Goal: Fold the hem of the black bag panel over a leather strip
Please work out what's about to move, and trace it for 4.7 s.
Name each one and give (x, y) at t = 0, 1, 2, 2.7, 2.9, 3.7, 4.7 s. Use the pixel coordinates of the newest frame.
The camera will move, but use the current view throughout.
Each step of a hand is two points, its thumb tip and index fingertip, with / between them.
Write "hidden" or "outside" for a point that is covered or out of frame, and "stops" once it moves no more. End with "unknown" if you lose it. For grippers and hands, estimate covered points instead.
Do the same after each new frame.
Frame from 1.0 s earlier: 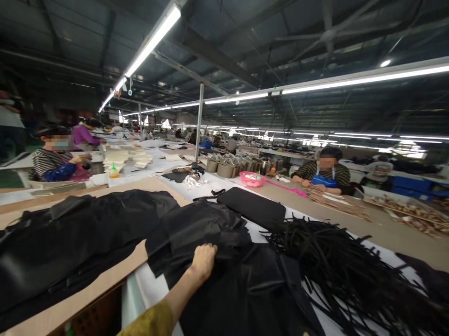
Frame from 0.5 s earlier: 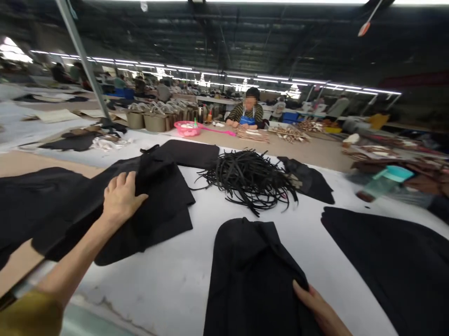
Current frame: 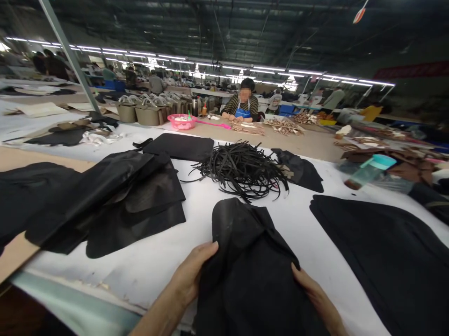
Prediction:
black bag panel: (249, 275) (243, 275) (240, 280) (250, 278) (251, 282) (240, 302) (237, 324)
left hand: (219, 243)/(228, 246) (233, 253)/(234, 251) (217, 221)/(218, 221) (197, 221)/(195, 224) (190, 224)/(187, 225) (186, 228)/(178, 217) (215, 335)/(223, 287)
right hand: (289, 264)/(277, 258) (243, 262)/(240, 275) (286, 255)/(282, 271) (315, 239)/(312, 257) (327, 246)/(324, 265) (310, 259)/(318, 275) (344, 311)/(335, 293)

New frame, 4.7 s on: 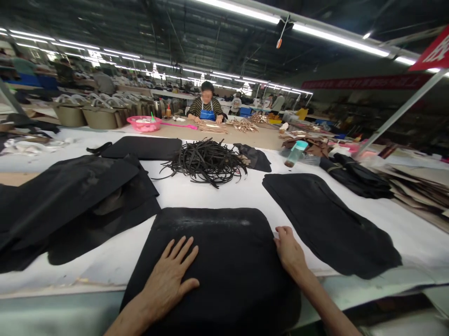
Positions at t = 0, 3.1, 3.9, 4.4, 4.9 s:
black bag panel: (214, 271) hidden (215, 246) (210, 246) (208, 245)
right hand: (280, 237)/(276, 231) (243, 284)/(241, 268) (251, 265)/(244, 262) (235, 219)/(231, 217) (221, 214)/(222, 213)

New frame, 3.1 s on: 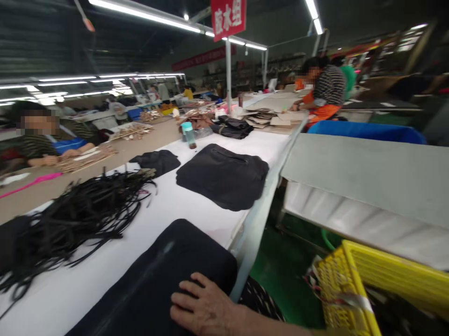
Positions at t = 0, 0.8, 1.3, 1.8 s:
black bag panel: hidden (136, 331) outside outside
right hand: (185, 330)/(177, 315) (184, 298)/(178, 304) (147, 267)/(142, 269) (136, 271)/(137, 268)

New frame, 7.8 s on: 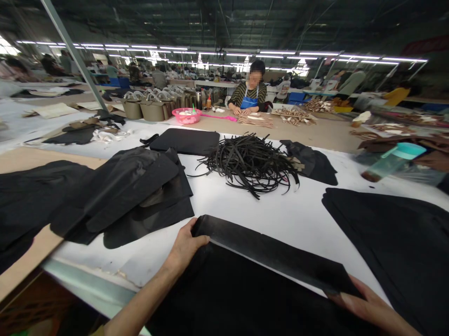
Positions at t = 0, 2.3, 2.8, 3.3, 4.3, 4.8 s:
thin black leather strip: hidden hidden (247, 187) (268, 158) (288, 264) (299, 332)

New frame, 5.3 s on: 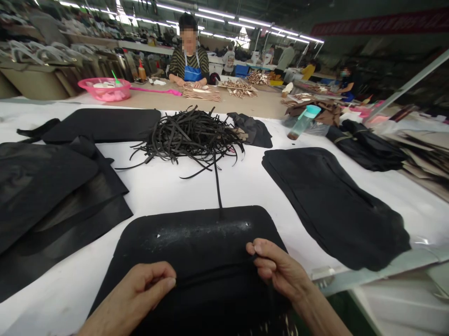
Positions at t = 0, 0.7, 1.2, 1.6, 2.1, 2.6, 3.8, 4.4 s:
thin black leather strip: (216, 271) (209, 246) (204, 237) (204, 234) (206, 233) stops
left hand: (177, 278)/(168, 299) (161, 253)/(156, 267) (149, 240)/(145, 250) (149, 239)/(147, 248) (151, 238)/(151, 245) (151, 239)/(150, 245) (148, 255)/(167, 238) (149, 261)/(176, 238)
right hand: (256, 248)/(259, 251) (253, 232)/(259, 246) (250, 228)/(256, 239) (251, 229)/(256, 238) (251, 228)/(256, 236) (250, 227)/(254, 234) (254, 225)/(256, 235) (253, 225)/(255, 235)

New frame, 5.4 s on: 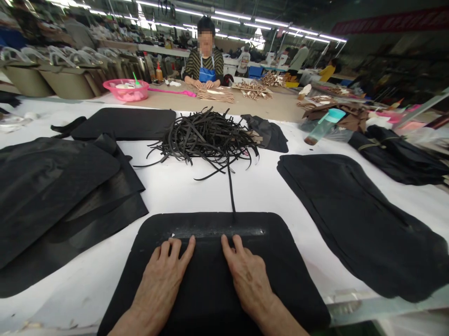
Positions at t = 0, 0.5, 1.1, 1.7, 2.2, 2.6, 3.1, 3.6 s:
thin black leather strip: (232, 193) (232, 193) (232, 193) (232, 193) (237, 212) (243, 240) (231, 251) (222, 234)
left hand: (169, 259)/(193, 238) (192, 259)/(210, 241) (194, 257)/(213, 242) (147, 269)/(173, 247) unknown
right hand: (241, 256)/(224, 237) (240, 257)/(225, 237) (276, 256)/(257, 238) (281, 233)/(270, 234) (230, 192)/(216, 184) (228, 198)/(221, 194) (239, 239)/(241, 250) (271, 227)/(271, 236)

